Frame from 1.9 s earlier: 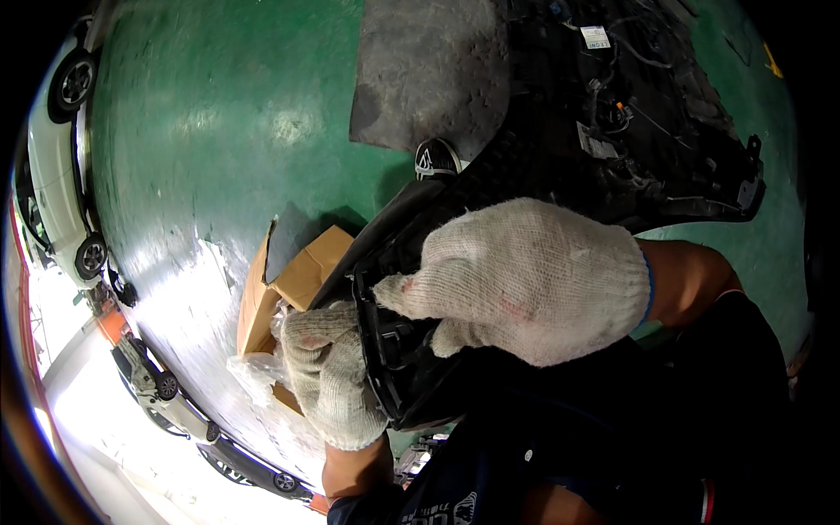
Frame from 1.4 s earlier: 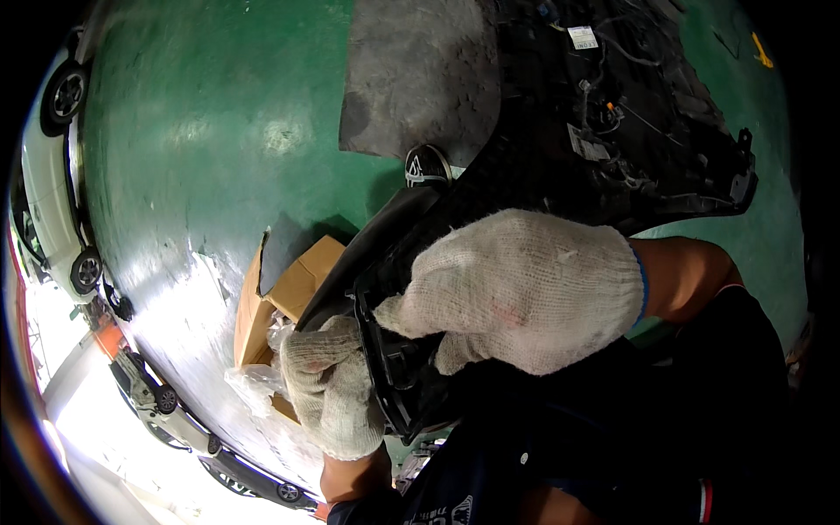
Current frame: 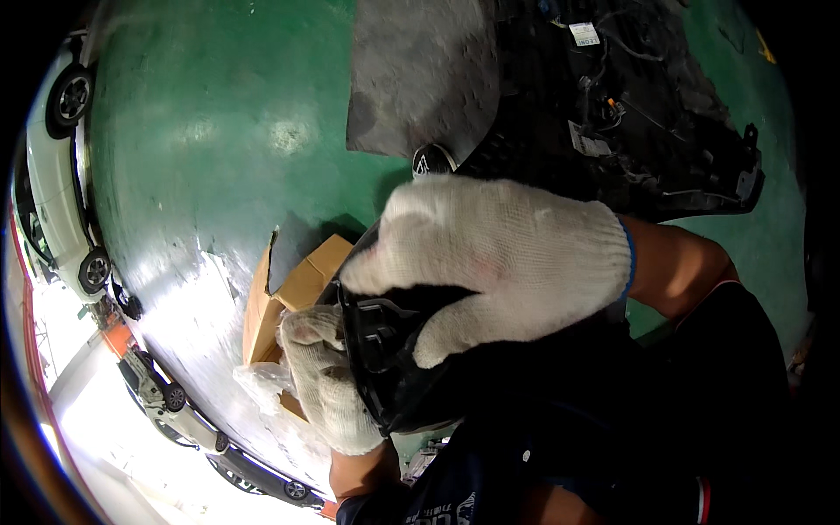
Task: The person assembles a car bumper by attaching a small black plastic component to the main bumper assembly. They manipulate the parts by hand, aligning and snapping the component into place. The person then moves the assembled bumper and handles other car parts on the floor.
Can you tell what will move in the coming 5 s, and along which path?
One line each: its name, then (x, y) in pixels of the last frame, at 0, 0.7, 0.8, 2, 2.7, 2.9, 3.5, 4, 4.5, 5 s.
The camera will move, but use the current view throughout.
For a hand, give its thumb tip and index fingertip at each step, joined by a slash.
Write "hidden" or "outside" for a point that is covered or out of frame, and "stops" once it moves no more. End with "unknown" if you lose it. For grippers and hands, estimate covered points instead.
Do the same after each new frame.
black car front bumper assembly: (588, 105) (616, 99) (611, 98) (596, 83) (604, 43) outside outside outside outside outside
small black plastic bracket: (378, 335) (385, 323) (378, 325) (382, 336) (374, 334) (381, 348) (374, 317) hidden hidden hidden
left hand: (362, 338)/(328, 304) (357, 383)/(338, 280) (344, 374)/(332, 278) (332, 338)/(322, 316) (342, 332)/(325, 309) (350, 347)/(338, 315) (317, 324)/(317, 302) (150, 251)/(164, 248) (122, 174)/(123, 169) (111, 2)/(114, 6)
right hand: (425, 343)/(390, 287) (421, 359)/(409, 274) (421, 366)/(393, 267) (430, 351)/(443, 303) (404, 360)/(393, 300) (407, 380)/(416, 313) (411, 352)/(400, 265) (503, 355)/(545, 285) (382, 201)/(408, 230) unknown

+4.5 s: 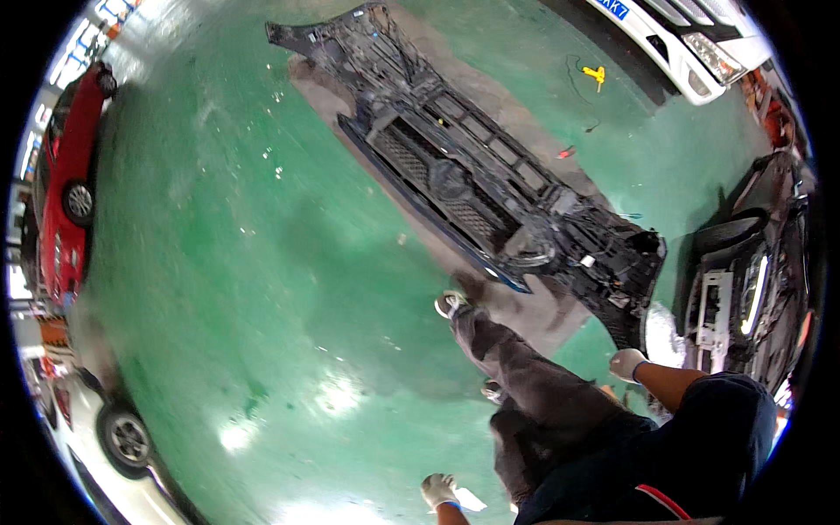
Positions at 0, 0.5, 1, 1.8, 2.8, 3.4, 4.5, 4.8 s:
black car front bumper assembly: (466, 171) (466, 171) (466, 171) (334, 30) stops
left hand: (442, 473)/(436, 471) (308, 381)/(309, 382) (232, 80)/(233, 84) (283, 30)/(287, 23) stops
right hand: (617, 367)/(623, 367) (436, 196)/(438, 201) (311, 87)/(314, 92) (289, 36)/(298, 34) (288, 42)/(298, 38) stops

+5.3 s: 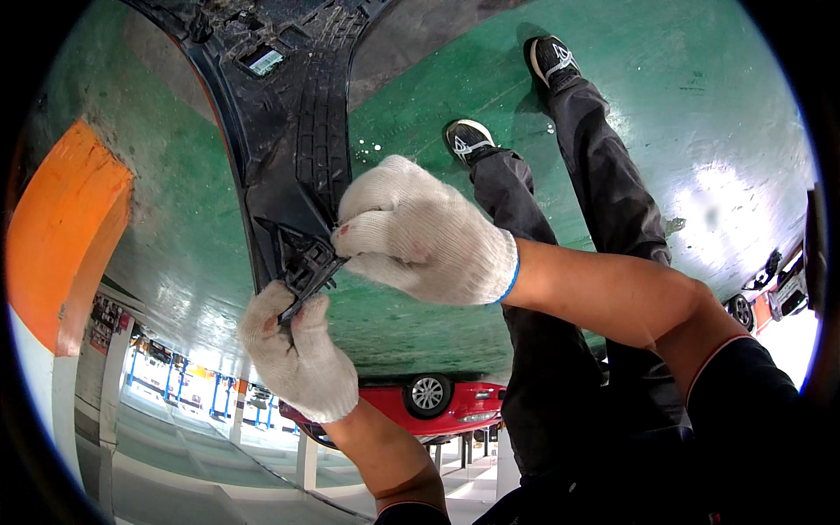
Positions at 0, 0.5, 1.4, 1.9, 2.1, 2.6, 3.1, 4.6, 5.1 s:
left hand: (317, 295)/(283, 294) (302, 310)/(241, 285) (494, 83)/(463, 80) unknown
right hand: (360, 267)/(355, 253) (438, 235)/(418, 200) (661, 240)/(651, 241) unknown

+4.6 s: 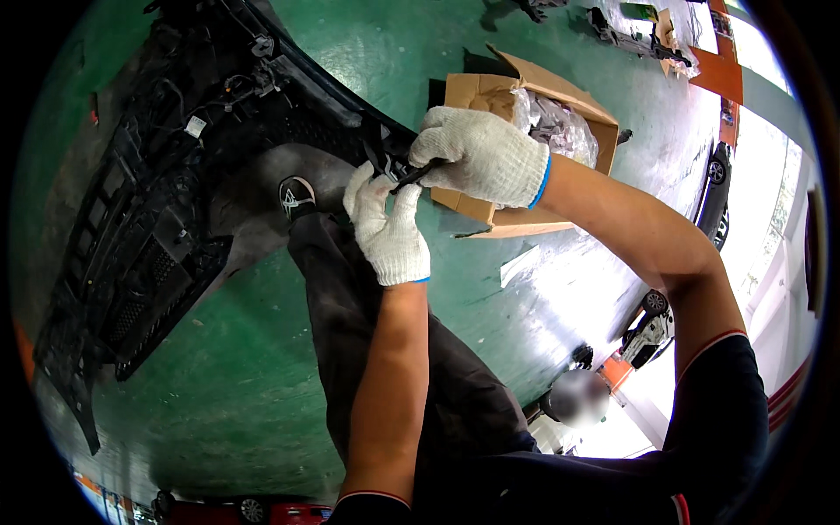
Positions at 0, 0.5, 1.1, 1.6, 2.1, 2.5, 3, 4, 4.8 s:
black car front bumper assembly: (151, 230) (152, 230) (115, 260) stops
left hand: (413, 190)/(388, 172) (395, 190)/(386, 182) (259, 296)/(246, 288) (214, 295)/(215, 295) (372, 352)/(371, 365) (396, 300)/(403, 306) (194, 80)/(208, 86) (610, 58)/(611, 60) (614, 102)/(616, 94)
right hand: (429, 182)/(421, 162) (423, 182)/(408, 150) (524, 337)/(531, 334) (541, 303)/(536, 307) (619, 107)/(607, 104) (611, 31)/(598, 30) outside unknown

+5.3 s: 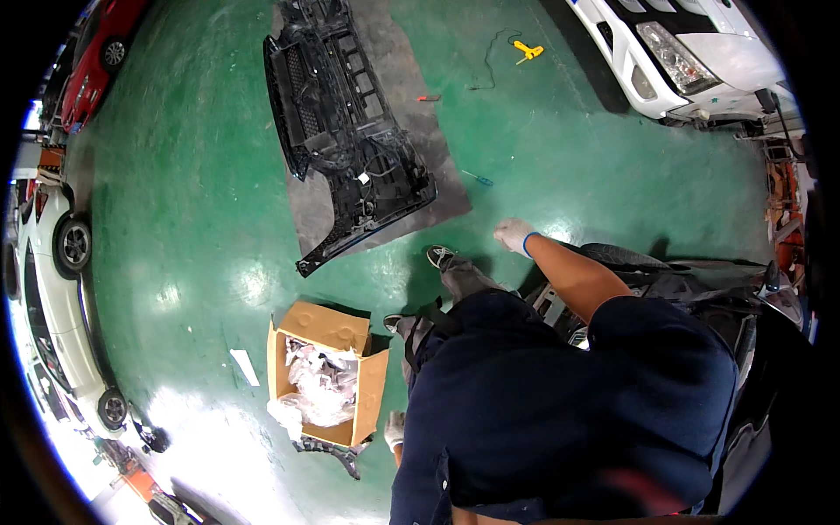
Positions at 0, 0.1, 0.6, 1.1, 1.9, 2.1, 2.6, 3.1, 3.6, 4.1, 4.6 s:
black car front bumper assembly: (328, 92) (328, 92) (328, 92) (328, 92) (328, 92) (328, 92) (328, 92) (328, 92) (328, 92) (328, 92) (370, 133)
left hand: (393, 411)/(396, 410) (403, 408)/(405, 408) (394, 406)/(397, 406) (392, 393)/(395, 394) (400, 390)/(403, 393) (410, 378)/(414, 380) (385, 298)/(388, 300) (512, 265)/(516, 270) (482, 154)/(485, 163) (498, 120)/(497, 128) (497, 99)/(500, 104)
right hand: (500, 240)/(499, 240) (515, 240)/(515, 238) (520, 248)/(522, 247) (534, 249)/(531, 244) (529, 241)/(530, 240) (538, 238)/(543, 240) (570, 206)/(571, 211) (589, 79)/(591, 78) (491, 57)/(491, 61) (434, 110)/(437, 110) (423, 124)/(425, 122)

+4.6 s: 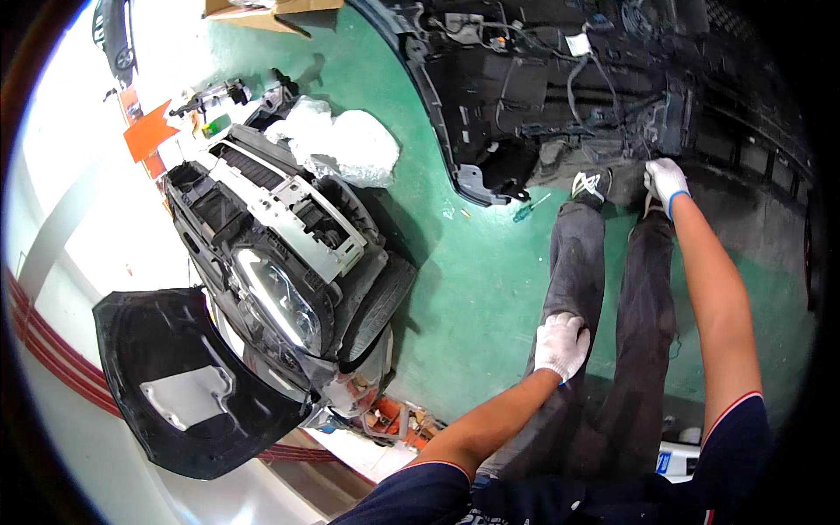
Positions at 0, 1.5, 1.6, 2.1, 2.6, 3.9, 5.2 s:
black car front bumper assembly: (669, 72) (680, 47) (686, 48) (711, 68) (741, 113) (744, 118) (747, 129)
left hand: (585, 330)/(579, 323) (580, 328)/(571, 324) (581, 328)/(571, 322) (572, 328)/(562, 323) (569, 330)/(559, 324) (565, 330)/(554, 325) (564, 329)/(552, 322)
right hand: (647, 163)/(647, 169) (659, 121)/(655, 125) (663, 122)/(659, 129) (646, 152)/(646, 144) (639, 166)/(637, 155) (632, 166)/(632, 152) (637, 150)/(635, 151)

